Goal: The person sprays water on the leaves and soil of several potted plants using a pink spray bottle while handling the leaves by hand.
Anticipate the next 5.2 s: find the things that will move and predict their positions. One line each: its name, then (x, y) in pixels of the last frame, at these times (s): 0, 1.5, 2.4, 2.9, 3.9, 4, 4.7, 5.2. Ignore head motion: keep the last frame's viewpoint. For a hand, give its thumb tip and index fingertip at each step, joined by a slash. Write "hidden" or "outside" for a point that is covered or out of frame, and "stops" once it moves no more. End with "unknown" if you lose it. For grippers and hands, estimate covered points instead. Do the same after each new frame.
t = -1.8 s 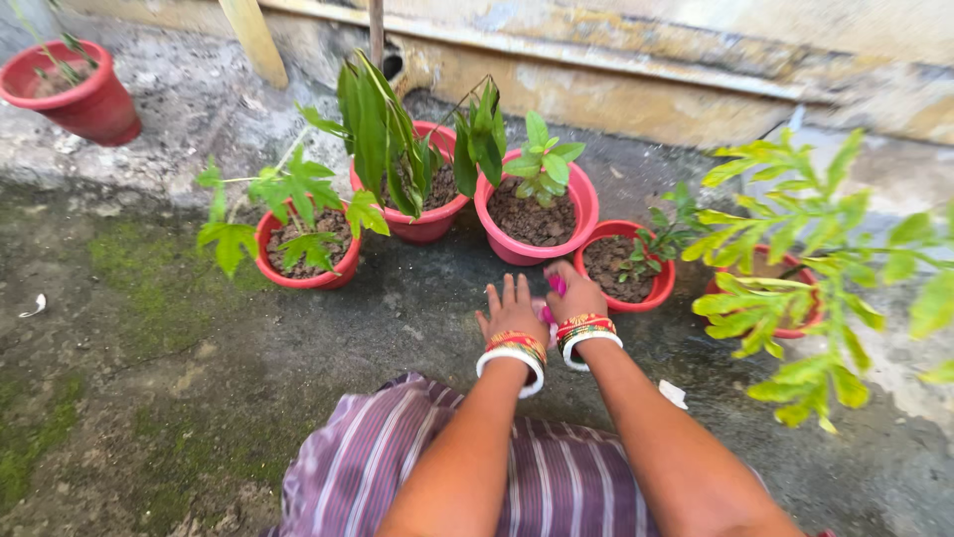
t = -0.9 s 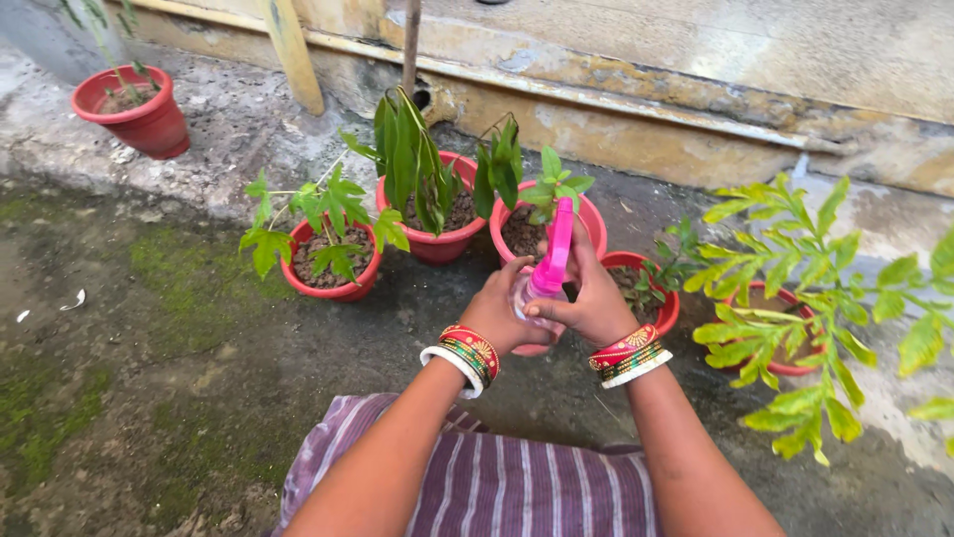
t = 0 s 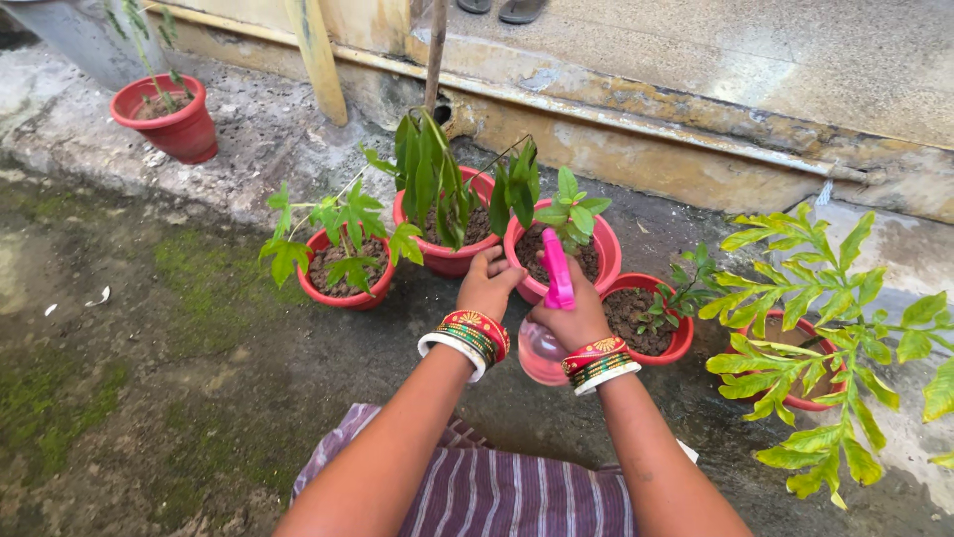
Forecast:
pink spray bottle: (550, 316) (568, 322) (563, 329) (555, 324) (561, 323) (562, 324) stops
left hand: (519, 271)/(504, 248) (536, 215)/(525, 181) (510, 218)/(499, 198) (511, 217)/(495, 197) (505, 212)/(490, 199) (510, 218)/(491, 202) (512, 215)/(502, 202) (498, 206)/(504, 198)
right hand: (531, 315)/(546, 252) (552, 311)/(559, 271) (546, 320)/(545, 281) (538, 318)/(539, 279) (544, 317)/(544, 277) (542, 318)/(544, 281) (546, 318)/(546, 286) (549, 319)/(550, 286)

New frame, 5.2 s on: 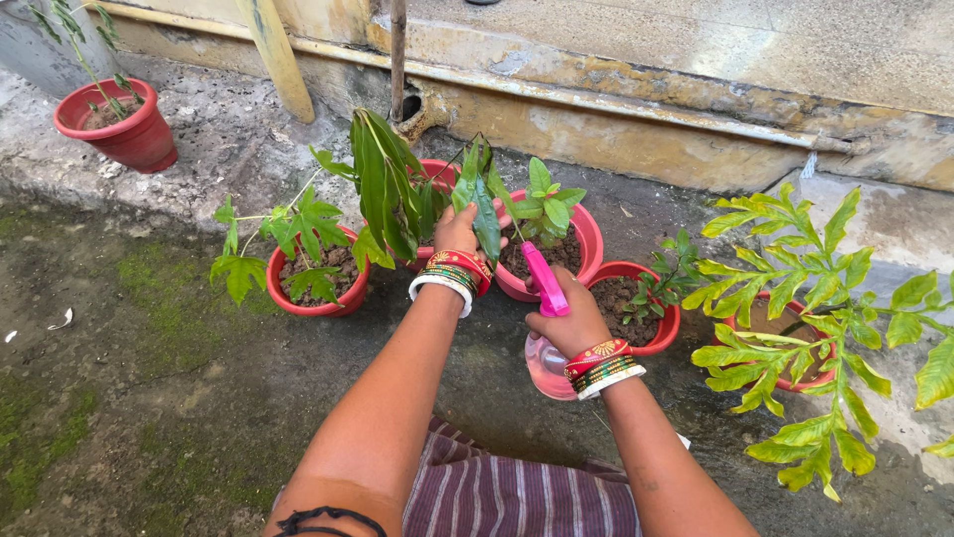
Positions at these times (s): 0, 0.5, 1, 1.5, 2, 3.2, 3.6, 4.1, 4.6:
pink spray bottle: (552, 327) (546, 328) (546, 327) (547, 326) (547, 326) (514, 336) (507, 335) (509, 332) (521, 330)
left hand: (473, 203)/(480, 194) (489, 209)/(487, 190) (488, 214)/(478, 209) (480, 198)/(489, 196) (488, 208)/(475, 197) (447, 232)/(420, 209) (440, 219)/(447, 214) (464, 233)/(449, 211) (466, 220)/(462, 209)
right hand: (531, 321)/(530, 286) (526, 324)/(529, 287) (525, 322)/(527, 288) (526, 321)/(526, 288) (526, 322)/(526, 284) (489, 335)/(489, 285) (485, 336)/(480, 287) (488, 333)/(481, 289) (497, 328)/(493, 286)

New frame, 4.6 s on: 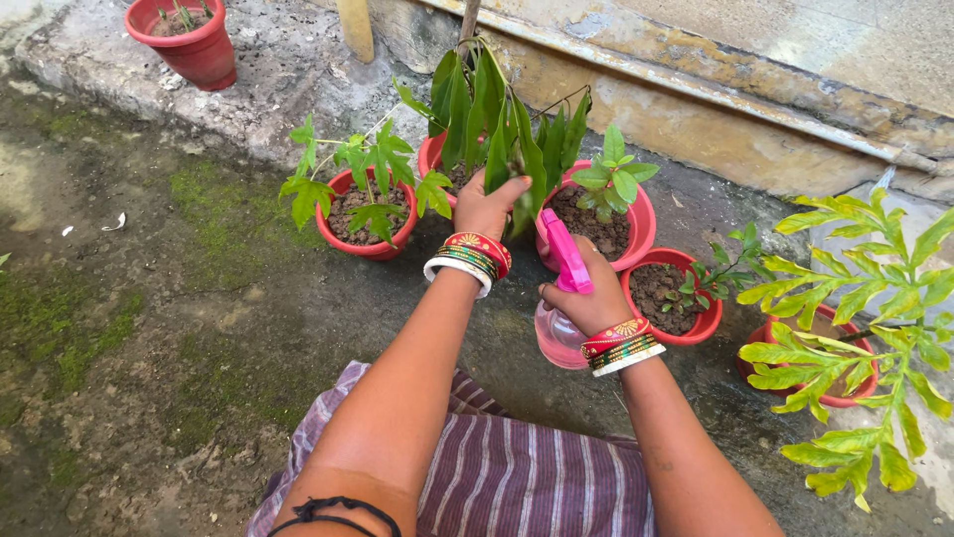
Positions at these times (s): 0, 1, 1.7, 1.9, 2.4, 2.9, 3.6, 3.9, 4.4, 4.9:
pink spray bottle: (566, 297) (562, 294) (554, 292) (554, 295) (559, 295) (562, 293) (557, 296) (559, 296) (550, 295) (529, 292)
left hand: (526, 179)/(523, 167) (434, 159)/(405, 157) (509, 175)/(506, 162) (519, 183)/(514, 169) (500, 173)/(503, 164) (468, 160)/(457, 149) (491, 175)/(474, 149) (472, 175)/(462, 143) (440, 145)/(449, 141) (474, 164)/(474, 144)
right hand: (542, 291)/(545, 248) (540, 288)/(544, 245) (533, 291)/(537, 253) (531, 291)/(533, 248) (536, 293)/(538, 254) (539, 290)/(542, 245) (534, 292)/(536, 244) (536, 292)/(537, 245) (527, 293)/(527, 246) (506, 290)/(510, 255)

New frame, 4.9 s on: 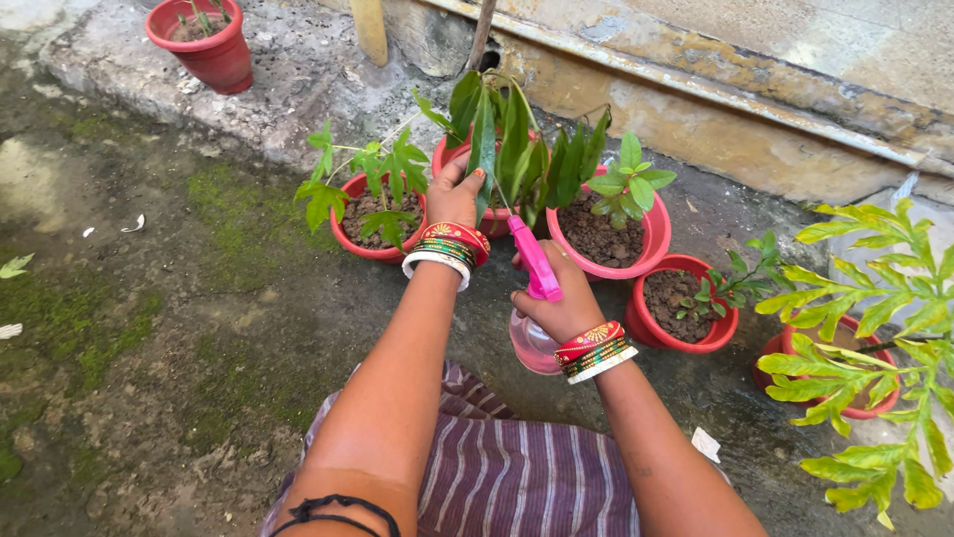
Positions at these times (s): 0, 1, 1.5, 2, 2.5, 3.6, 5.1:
pink spray bottle: (538, 301) (547, 306) (550, 306) (560, 306) (589, 301) (606, 295) (598, 311)
left hand: (483, 169)/(483, 149) (497, 171)/(500, 161) (502, 178)/(486, 143) (503, 192)/(450, 140) (494, 216)/(493, 231) (540, 190)/(518, 179) (540, 179)/(537, 158)
right hand: (515, 300)/(519, 263) (523, 302)/(527, 261) (528, 303)/(530, 256) (537, 302)/(542, 260) (571, 290)/(581, 246) (590, 285)/(595, 242) (578, 301)/(583, 265)

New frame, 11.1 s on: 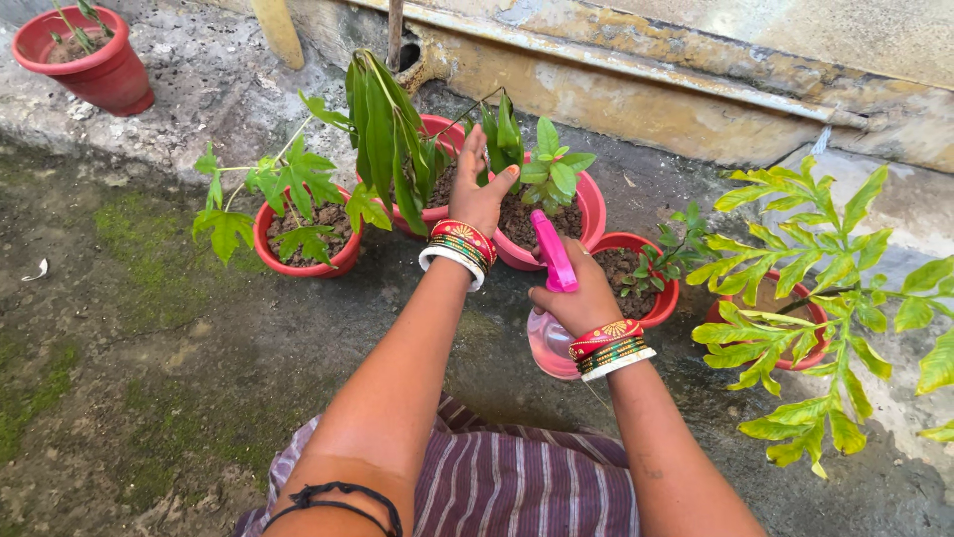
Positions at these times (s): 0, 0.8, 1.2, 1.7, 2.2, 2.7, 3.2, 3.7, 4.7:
left hand: (514, 171)/(477, 129) (508, 162)/(494, 167) (505, 167)/(505, 166) (476, 168)/(440, 134) (491, 178)/(464, 129) (507, 171)/(511, 160) (501, 172)/(501, 154) (490, 164)/(491, 164) (489, 178)/(476, 137)

